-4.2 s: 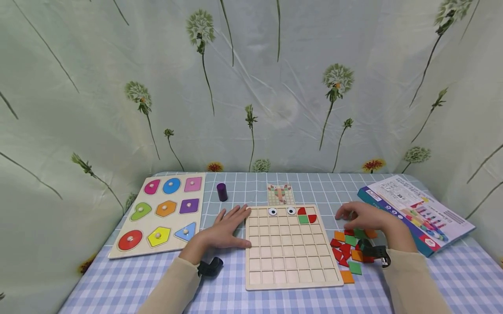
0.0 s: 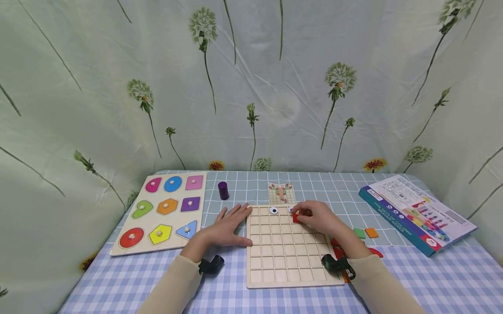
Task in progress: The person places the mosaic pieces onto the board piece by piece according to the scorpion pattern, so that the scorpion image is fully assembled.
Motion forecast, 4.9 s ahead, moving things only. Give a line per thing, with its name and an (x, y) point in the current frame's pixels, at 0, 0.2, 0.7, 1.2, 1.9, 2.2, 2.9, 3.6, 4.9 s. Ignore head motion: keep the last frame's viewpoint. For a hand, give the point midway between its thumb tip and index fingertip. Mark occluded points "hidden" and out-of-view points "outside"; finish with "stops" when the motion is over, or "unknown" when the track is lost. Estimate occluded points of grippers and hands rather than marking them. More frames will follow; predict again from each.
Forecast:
orange square mosaic piece: (340, 235) (340, 235) (340, 235) (340, 235) (340, 235) (340, 235) (340, 235) (336, 232) (325, 219)
right hand: (293, 217) (294, 216) (293, 219) (292, 220) (294, 218) (302, 218) (333, 231) (333, 232) (324, 218)

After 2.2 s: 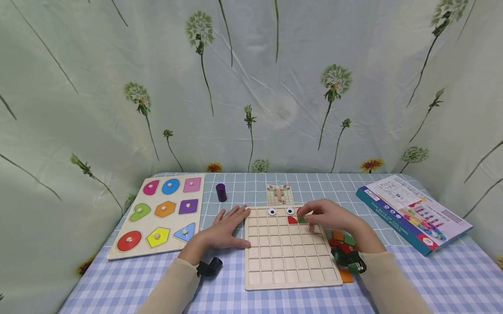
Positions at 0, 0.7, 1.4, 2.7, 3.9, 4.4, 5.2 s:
orange square mosaic piece: (338, 235) (338, 235) (334, 232) (323, 219) (311, 213) (302, 213) (291, 216)
right hand: (300, 218) (331, 232) (331, 232) (322, 219) (309, 214) (301, 214) (291, 217)

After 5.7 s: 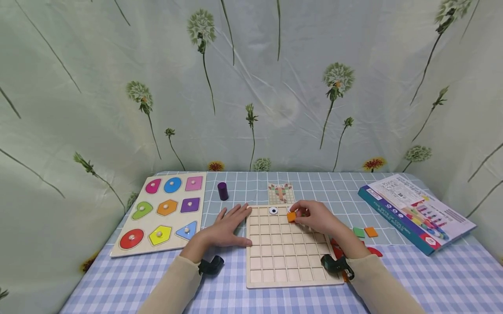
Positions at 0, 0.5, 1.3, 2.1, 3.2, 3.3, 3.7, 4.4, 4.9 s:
right hand: (291, 218) (288, 219) (285, 224) (285, 225) (303, 219) (305, 219) (319, 215) (337, 225) (332, 239)

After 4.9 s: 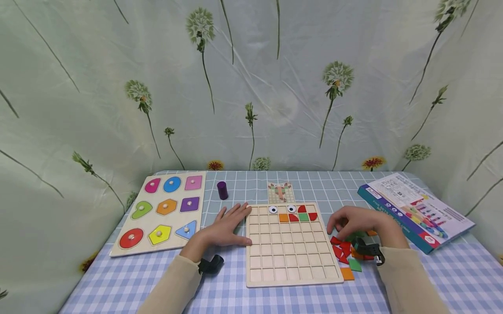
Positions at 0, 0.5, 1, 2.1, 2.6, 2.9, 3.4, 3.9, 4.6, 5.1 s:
red quarter-circle mosaic piece: (336, 241) (334, 239) (327, 221) (294, 213) (284, 214) (276, 216) stops
right hand: (332, 238) (332, 241) (323, 223) (292, 212) (282, 216) (274, 217) (272, 219) (273, 219) (275, 222) (297, 216)

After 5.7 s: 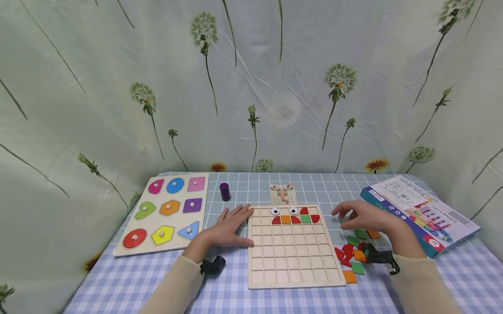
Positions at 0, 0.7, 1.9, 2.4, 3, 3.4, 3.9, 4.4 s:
green square mosaic piece: (362, 234) (362, 234) (353, 222) (340, 213) (313, 210) (297, 216) (279, 219) (269, 220)
right hand: (334, 224) (358, 233) (351, 224) (337, 213) (311, 211) (295, 216) (277, 220) (267, 221)

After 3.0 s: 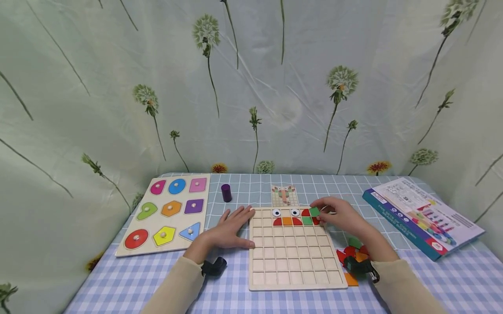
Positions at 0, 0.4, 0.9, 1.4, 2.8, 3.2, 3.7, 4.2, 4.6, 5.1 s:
green square mosaic piece: (314, 212) (298, 218) (280, 220) (270, 221) stops
right hand: (312, 213) (297, 218) (278, 221) (268, 222) (269, 224) (274, 224) (296, 225) (317, 237) (326, 242) (338, 245)

